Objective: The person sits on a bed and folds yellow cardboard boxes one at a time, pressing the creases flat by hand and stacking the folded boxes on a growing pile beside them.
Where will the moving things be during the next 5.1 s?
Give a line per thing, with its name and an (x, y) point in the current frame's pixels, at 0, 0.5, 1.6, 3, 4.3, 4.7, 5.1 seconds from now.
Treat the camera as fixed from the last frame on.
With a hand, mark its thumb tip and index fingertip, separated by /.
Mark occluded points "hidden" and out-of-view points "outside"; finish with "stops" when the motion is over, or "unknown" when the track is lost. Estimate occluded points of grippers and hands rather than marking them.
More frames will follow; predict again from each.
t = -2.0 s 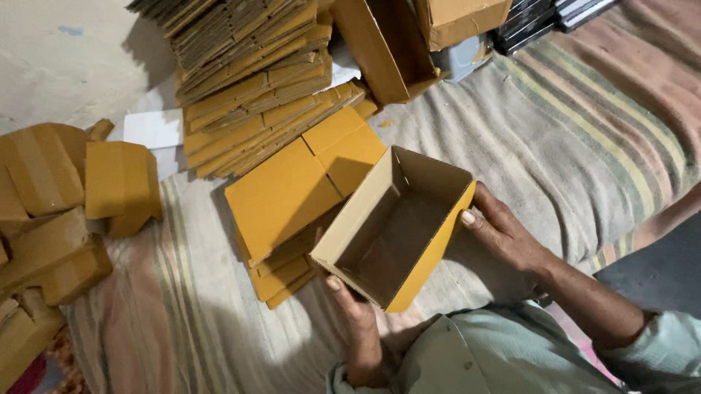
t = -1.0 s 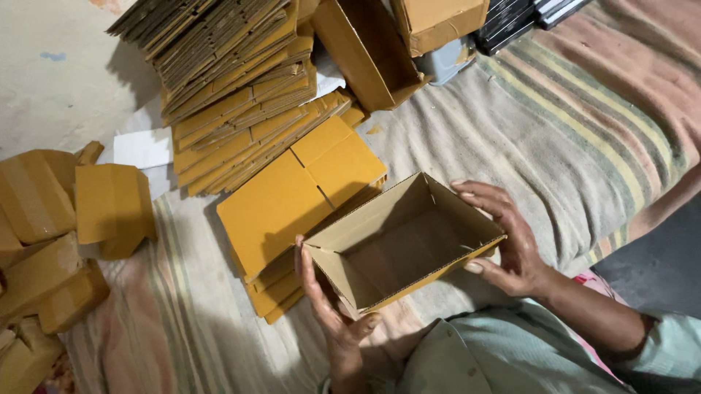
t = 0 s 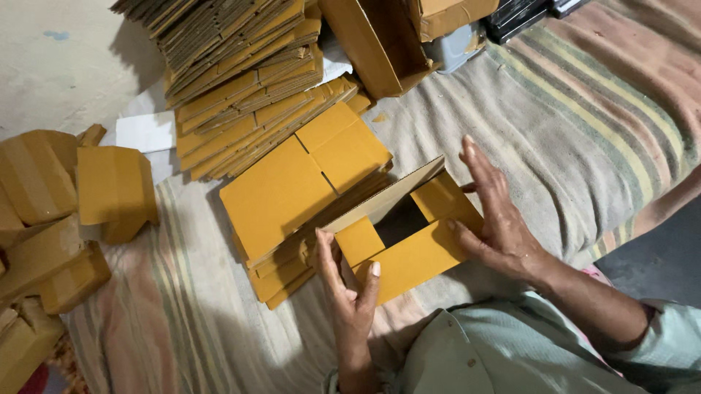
yellow cardboard box: (403, 233) (396, 243) (411, 232) (402, 247) (415, 237) stops
left hand: (375, 265)/(318, 234) (394, 283)/(341, 236) (414, 218)/(387, 189) (363, 229)/(351, 230) (352, 230)/(355, 221) (353, 229)/(357, 221) (352, 229)/(351, 217)
right hand: (452, 223)/(464, 155) (414, 274)/(420, 190) (433, 238)/(428, 185) (420, 228)/(407, 186) (416, 208)/(421, 172) (386, 232)/(393, 218) (370, 241)/(378, 225)

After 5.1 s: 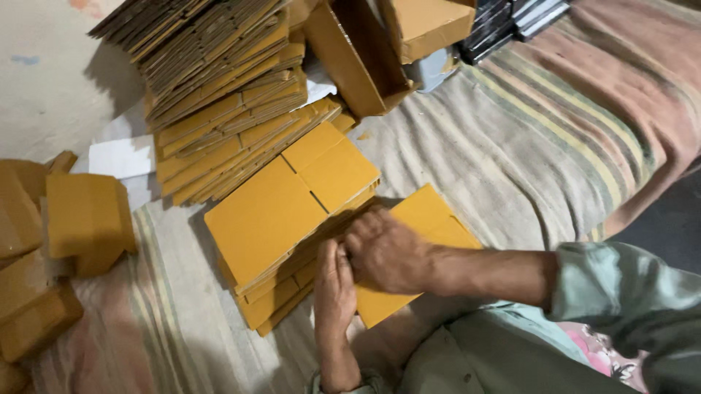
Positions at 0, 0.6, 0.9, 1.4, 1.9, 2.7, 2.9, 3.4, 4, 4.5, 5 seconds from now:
left hand: (341, 248)/(339, 236) (384, 270)/(354, 230) (425, 306)/(361, 242) (411, 295)/(371, 238) (403, 292)/(362, 240) (406, 303)/(351, 248) (405, 290)/(347, 249) (369, 243)/(357, 231) (368, 241)/(356, 230) (368, 239)/(359, 236) (366, 240)/(355, 239)
right hand: (361, 259)/(367, 242) (393, 306)/(370, 224) (415, 273)/(387, 226) (411, 272)/(387, 232) (412, 269)/(394, 223) (431, 263)/(400, 215) (426, 287)/(410, 210) (389, 239)/(385, 205) (366, 249)/(368, 225) (371, 241)/(380, 228) (374, 234)/(389, 215)

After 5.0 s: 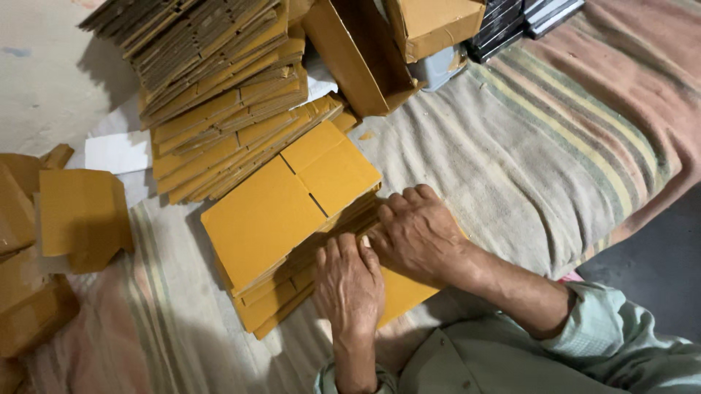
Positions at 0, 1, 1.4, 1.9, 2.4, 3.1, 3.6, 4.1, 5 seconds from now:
left hand: (366, 245)/(355, 242) (359, 238)/(348, 238) (429, 319)/(369, 246) (396, 316)/(341, 263) (399, 314)/(330, 259) (392, 276)/(354, 239) (373, 250)/(353, 223) (378, 248)/(360, 230) (360, 246)/(348, 243)
right hand: (374, 239)/(390, 220) (386, 256)/(389, 205) (409, 299)/(375, 234) (443, 262)/(422, 211) (446, 251)/(423, 202) (403, 298)/(394, 225) (384, 255)/(375, 209) (386, 252)/(384, 223) (404, 235)/(398, 202)

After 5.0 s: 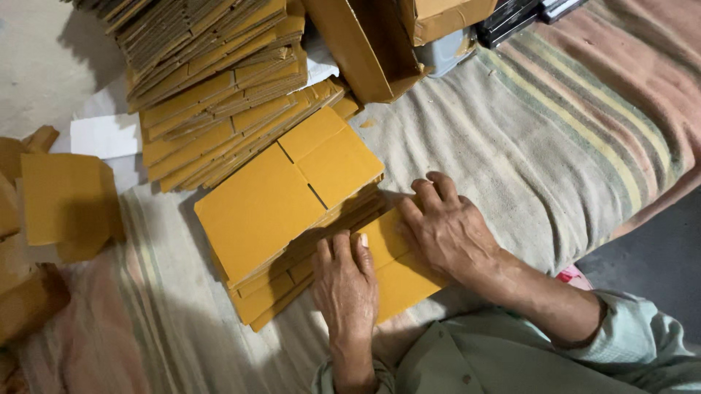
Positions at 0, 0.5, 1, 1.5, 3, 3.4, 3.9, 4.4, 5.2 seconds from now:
left hand: (360, 238)/(348, 234) (358, 238)/(350, 233) (362, 236)/(351, 234) (406, 267)/(359, 225) (387, 259)/(326, 241) (366, 257)/(332, 241) (363, 259)/(333, 241) (358, 262)/(333, 243) (366, 261)/(322, 236)
right hand: (406, 228)/(400, 193) (400, 222)/(407, 207) (390, 230)/(405, 199) (417, 315)/(375, 214) (398, 243)/(422, 187) (406, 241)/(423, 189) (406, 238)/(421, 191) (410, 232)/(420, 192) (404, 247)/(422, 192)

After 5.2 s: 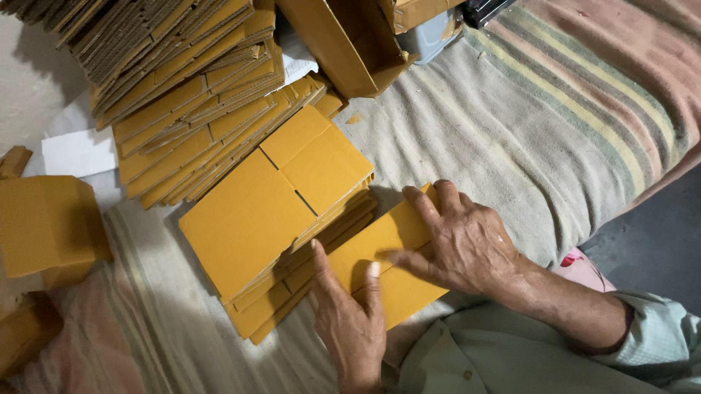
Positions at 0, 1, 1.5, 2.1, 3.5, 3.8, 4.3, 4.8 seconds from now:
yellow cardboard box: (392, 262) (392, 261) (393, 261) (395, 260) (398, 255) (397, 263) (399, 253) (395, 237)
left hand: (362, 266)/(313, 243) (347, 270)/(311, 243) (357, 266)/(312, 244) (348, 265)/(313, 241) (392, 318)/(333, 268) (352, 307)/(323, 263) (318, 289)/(324, 274) (330, 272)/(308, 237)
right hand: (400, 249)/(414, 188) (412, 220)/(416, 187) (400, 236)/(416, 187) (410, 223)/(413, 186) (455, 283)/(433, 229) (458, 272)/(417, 203) (446, 249)/(437, 172) (428, 200)/(419, 161)

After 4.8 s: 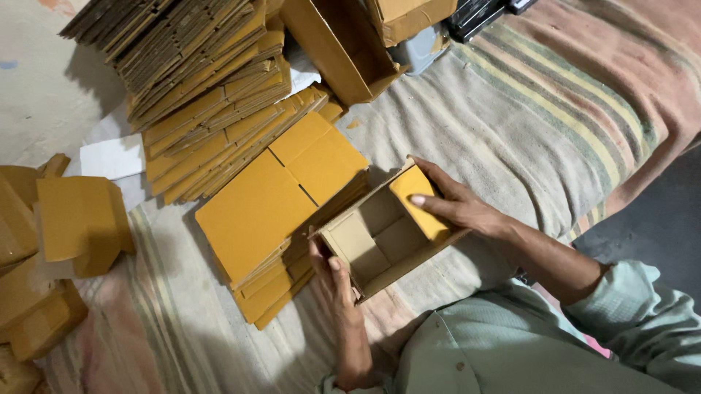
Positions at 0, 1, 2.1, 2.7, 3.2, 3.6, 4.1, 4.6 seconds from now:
yellow cardboard box: (390, 230) (393, 229) (393, 232) (394, 228) (383, 259) (382, 271) (392, 263) (390, 263)
left hand: (330, 260)/(311, 231) (348, 280)/(335, 235) (333, 254)/(325, 232) (342, 252)/(323, 234) (382, 210)/(376, 210) (343, 253)/(337, 259) (366, 244)/(358, 249) (388, 227)/(378, 228)
right hand: (419, 194)/(413, 162) (450, 203)/(407, 179) (397, 202)/(404, 157) (356, 233)/(350, 199) (388, 233)/(382, 210) (384, 229)/(387, 214) (394, 220)/(394, 210) (397, 223)/(394, 207)

